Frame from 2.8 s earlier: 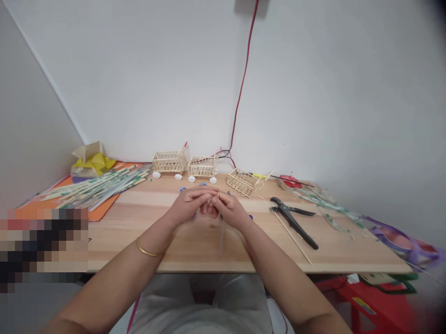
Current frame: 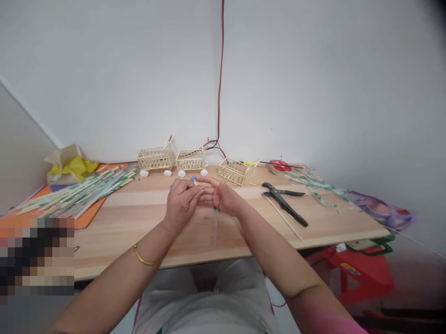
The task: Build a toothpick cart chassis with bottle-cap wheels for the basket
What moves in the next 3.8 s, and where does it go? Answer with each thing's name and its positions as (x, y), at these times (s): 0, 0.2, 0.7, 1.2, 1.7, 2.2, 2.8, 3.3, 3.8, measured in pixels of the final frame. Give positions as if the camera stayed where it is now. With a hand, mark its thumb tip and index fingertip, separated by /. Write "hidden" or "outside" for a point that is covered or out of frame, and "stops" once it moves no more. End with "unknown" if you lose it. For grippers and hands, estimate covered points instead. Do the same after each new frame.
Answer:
left hand: (201, 192)/(204, 190) (203, 192)/(205, 193) (187, 183)/(187, 195) (201, 191)/(197, 209) (197, 191)/(198, 200) (206, 195)/(204, 201) (204, 192)/(205, 193) (126, 184)/(124, 205) (150, 223)/(142, 217)
right hand: (222, 179)/(196, 180) (217, 186)/(193, 182) (223, 174)/(209, 176) (197, 204)/(192, 198) (207, 184)/(210, 200) (205, 189)/(213, 211) (222, 174)/(201, 190) (236, 165)/(222, 176) (202, 186)/(203, 187)

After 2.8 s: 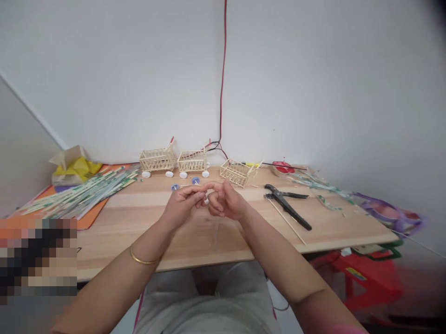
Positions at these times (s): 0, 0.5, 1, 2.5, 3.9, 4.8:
wooden stick chassis with blue and white wheels: (190, 190) (190, 190) (190, 190) (182, 198) (184, 196) (187, 197)
left hand: (205, 194)/(207, 195) (127, 186)/(125, 207) (151, 225)/(143, 218) (182, 202)/(175, 201) (183, 203)/(179, 201) (162, 180)/(156, 193)
right hand: (225, 176)/(202, 192) (238, 167)/(224, 178) (204, 188)/(204, 188) (191, 198)/(183, 193) (195, 194)/(191, 194) (203, 193)/(202, 188)

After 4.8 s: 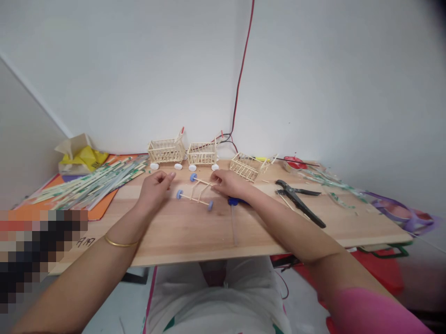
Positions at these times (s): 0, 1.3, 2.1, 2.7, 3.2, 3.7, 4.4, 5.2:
wooden stick chassis with blue and white wheels: (199, 191) (200, 190) (194, 196) (188, 198) (191, 197) (191, 202) stops
left hand: (174, 173)/(168, 186) (189, 204)/(190, 190) (189, 209)/(182, 200) (181, 199)/(185, 182) (181, 197)/(185, 184) (185, 207)/(188, 186) (191, 206)/(194, 192) (193, 207)/(196, 194)
right hand: (215, 187)/(213, 182) (214, 186)/(209, 180) (199, 182)/(190, 183) (205, 177)/(199, 176) (207, 200)/(204, 199) (208, 197)/(205, 199) (200, 204)/(202, 203) (202, 200)/(203, 201)

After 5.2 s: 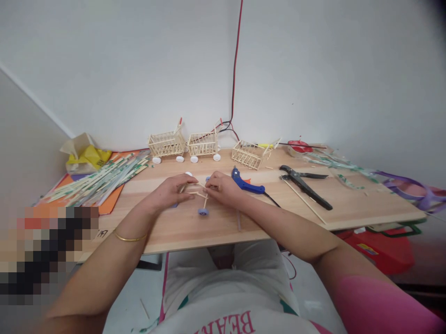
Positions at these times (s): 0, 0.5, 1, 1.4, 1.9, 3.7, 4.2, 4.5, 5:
blue hot glue gun: (242, 183) (242, 183) (242, 183) (242, 183) (242, 183) hidden (223, 183) stops
right hand: (205, 190)/(206, 191) (205, 190)/(207, 191) (202, 198)/(204, 200) (202, 197)/(205, 200) (201, 195)/(206, 198) unknown

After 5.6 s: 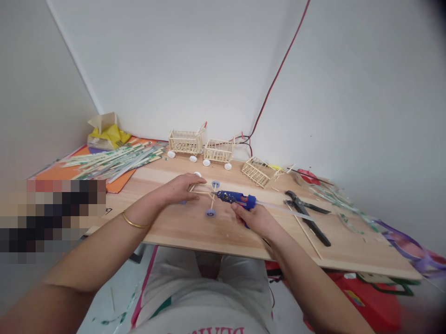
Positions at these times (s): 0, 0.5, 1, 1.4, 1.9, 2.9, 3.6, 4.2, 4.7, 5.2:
blue hot glue gun: (238, 199) (235, 200) (238, 202) (266, 202) (272, 204) (283, 210) stops
left hand: (200, 196)/(206, 184) (200, 196)/(206, 184) (200, 196)/(206, 183) (203, 196)/(205, 178) (202, 180)/(200, 174) (200, 195)/(202, 185) (201, 194)/(203, 185) (202, 195)/(204, 177) (191, 166)/(183, 177) (189, 164)/(182, 174)
right hand: (231, 205)/(240, 220) (229, 205)/(238, 221) (233, 207)/(239, 218) (269, 214)/(268, 205) unknown

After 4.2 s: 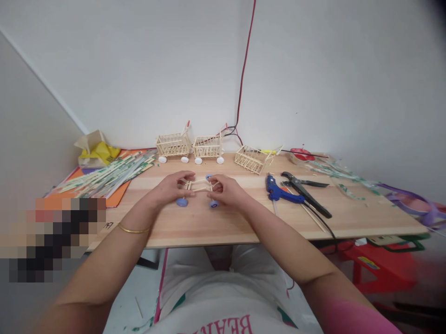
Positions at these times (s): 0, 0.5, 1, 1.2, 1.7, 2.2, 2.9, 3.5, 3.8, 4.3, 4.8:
left hand: (196, 193)/(196, 176) (180, 168)/(175, 180) (178, 166)/(173, 177) (180, 168)/(174, 178) (185, 174)/(180, 179) (198, 192)/(194, 186) (195, 187)/(193, 183) (194, 185)/(192, 183) stops
right hand: (208, 196)/(208, 183) (209, 192)/(208, 180) (226, 170)/(224, 172) (227, 169)/(226, 171) (223, 173)/(221, 175) (221, 179)/(219, 181) (228, 190)/(221, 192) (222, 189)/(220, 191) (219, 185)/(212, 184) (219, 188)/(215, 186) (221, 186)/(219, 189)

